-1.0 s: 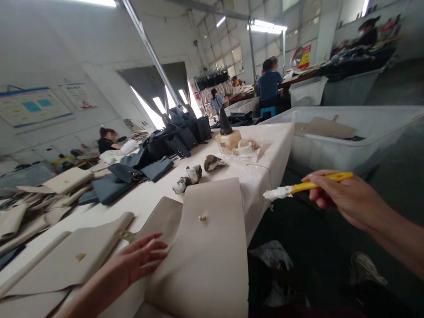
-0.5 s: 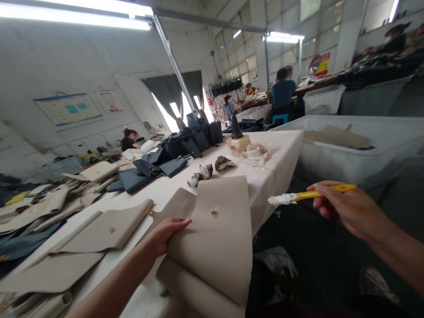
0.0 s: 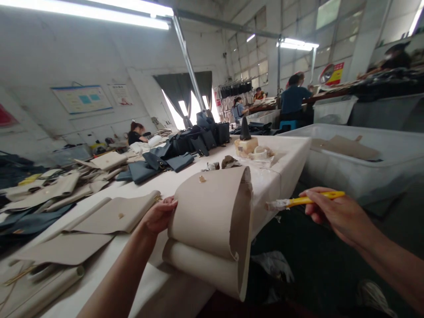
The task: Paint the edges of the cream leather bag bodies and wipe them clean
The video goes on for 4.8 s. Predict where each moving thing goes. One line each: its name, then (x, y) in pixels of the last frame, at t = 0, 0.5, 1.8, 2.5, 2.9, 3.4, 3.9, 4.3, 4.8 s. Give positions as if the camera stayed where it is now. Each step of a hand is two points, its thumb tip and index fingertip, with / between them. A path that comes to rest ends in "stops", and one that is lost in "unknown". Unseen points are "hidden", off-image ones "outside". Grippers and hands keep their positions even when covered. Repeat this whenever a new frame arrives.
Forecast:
cream leather bag body with gold clasp: (209, 230) (207, 233) (211, 200) (216, 197) stops
yellow-handled paintbrush: (305, 201) (272, 190) (315, 203) (280, 184) (262, 177) (259, 174) (261, 169) (259, 175) (266, 197)
left hand: (180, 204)/(179, 200) (188, 196)/(187, 194) (194, 156)/(200, 151) (194, 176)/(198, 171) (190, 177)/(195, 171) stops
right hand: (303, 193)/(301, 196) (272, 185)/(272, 188) (314, 196)/(314, 198) (280, 176)/(280, 180) (260, 173)/(259, 176) (259, 171)/(257, 173) (260, 166)/(260, 168) (260, 169)/(258, 172) (263, 189)/(264, 196)

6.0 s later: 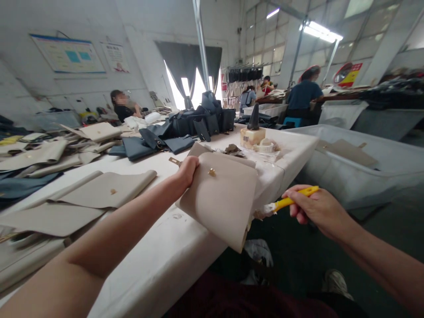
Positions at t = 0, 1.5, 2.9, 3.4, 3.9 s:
cream leather bag body with gold clasp: (217, 196) (220, 184) (217, 195) (220, 193) hidden
yellow-handled paintbrush: (286, 202) (300, 206) (281, 198) (303, 198) (328, 209)
left hand: (203, 161)/(206, 159) (189, 172)/(193, 167) (203, 185)/(205, 180) (209, 168)/(215, 163) unknown
right hand: (286, 193)/(284, 198) (300, 194)/(296, 199) (283, 188)/(281, 193) (304, 188)/(301, 194) (333, 200)/(328, 205)

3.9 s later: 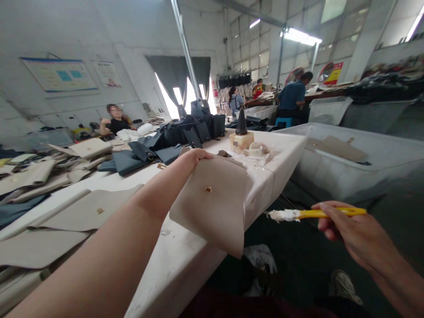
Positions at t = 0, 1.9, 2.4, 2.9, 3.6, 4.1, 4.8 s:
cream leather bag body with gold clasp: hidden (193, 176) (189, 184) (190, 183) (194, 187) stops
yellow-handled paintbrush: (315, 214) hidden (275, 144) (266, 156) (251, 179) (249, 176) (247, 176)

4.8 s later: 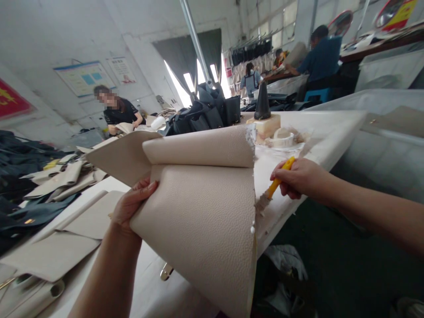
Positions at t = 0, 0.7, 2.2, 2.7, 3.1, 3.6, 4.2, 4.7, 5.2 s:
cream leather bag body with gold clasp: (197, 205) (197, 207) (198, 208) (189, 223) (185, 226) (184, 227) (184, 226) (181, 226) (181, 242)
yellow-handled paintbrush: (275, 185) (275, 189) (322, 209) (293, 232) (285, 261) (283, 250) (275, 257) (275, 260) (281, 316)
left hand: (158, 187)/(161, 178) (157, 188)/(161, 179) (157, 187)/(161, 181) (149, 203)/(156, 195) (147, 209)/(158, 197) (147, 210)/(159, 199) (148, 210)/(162, 196) (144, 212)/(160, 199) (134, 222)/(154, 207)
right hand: (273, 175)/(273, 180) (274, 177)/(275, 182) (312, 194)/(313, 205) (290, 226)/(287, 236) (286, 247)/(283, 255) (282, 241)/(280, 245) (274, 243)/(271, 251) (275, 250)/(272, 255) (274, 308)/(273, 299)

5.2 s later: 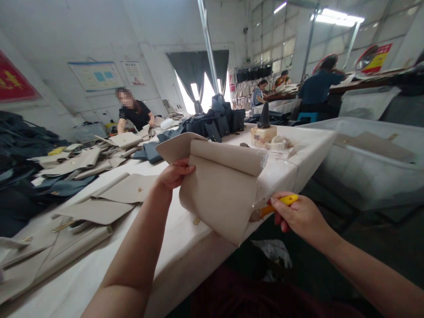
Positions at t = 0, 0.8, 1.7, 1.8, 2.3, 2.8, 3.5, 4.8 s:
cream leather bag body with gold clasp: (217, 185) (211, 198) (210, 196) (208, 199) (216, 187) (224, 141) (224, 185) (226, 190)
yellow-handled paintbrush: (273, 208) (278, 210) (276, 191) (285, 191) (319, 204) (349, 208) (312, 184) (298, 169)
left hand: (195, 169)/(201, 166) (188, 183)/(189, 175) (186, 183)/(188, 175) (184, 182)/(186, 174) (202, 142)/(204, 150) (204, 92)/(208, 98) (188, 186)/(192, 183) (192, 187)/(199, 178)
right hand: (271, 200)/(269, 207) (274, 202)/(272, 208) (275, 184)/(273, 190) (287, 183)/(284, 188) (322, 196)/(318, 200) (351, 199)/(349, 204) (314, 176)/(310, 181) (299, 164)/(296, 167)

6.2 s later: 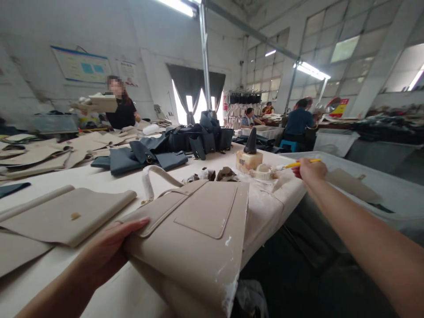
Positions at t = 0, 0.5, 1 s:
cream leather bag body with gold clasp: (192, 243) (194, 228) (193, 242)
yellow-handled paintbrush: (296, 164) (278, 164) (303, 188)
right hand: (299, 160)/(294, 161) (276, 157)/(275, 162) (309, 185)/(305, 184)

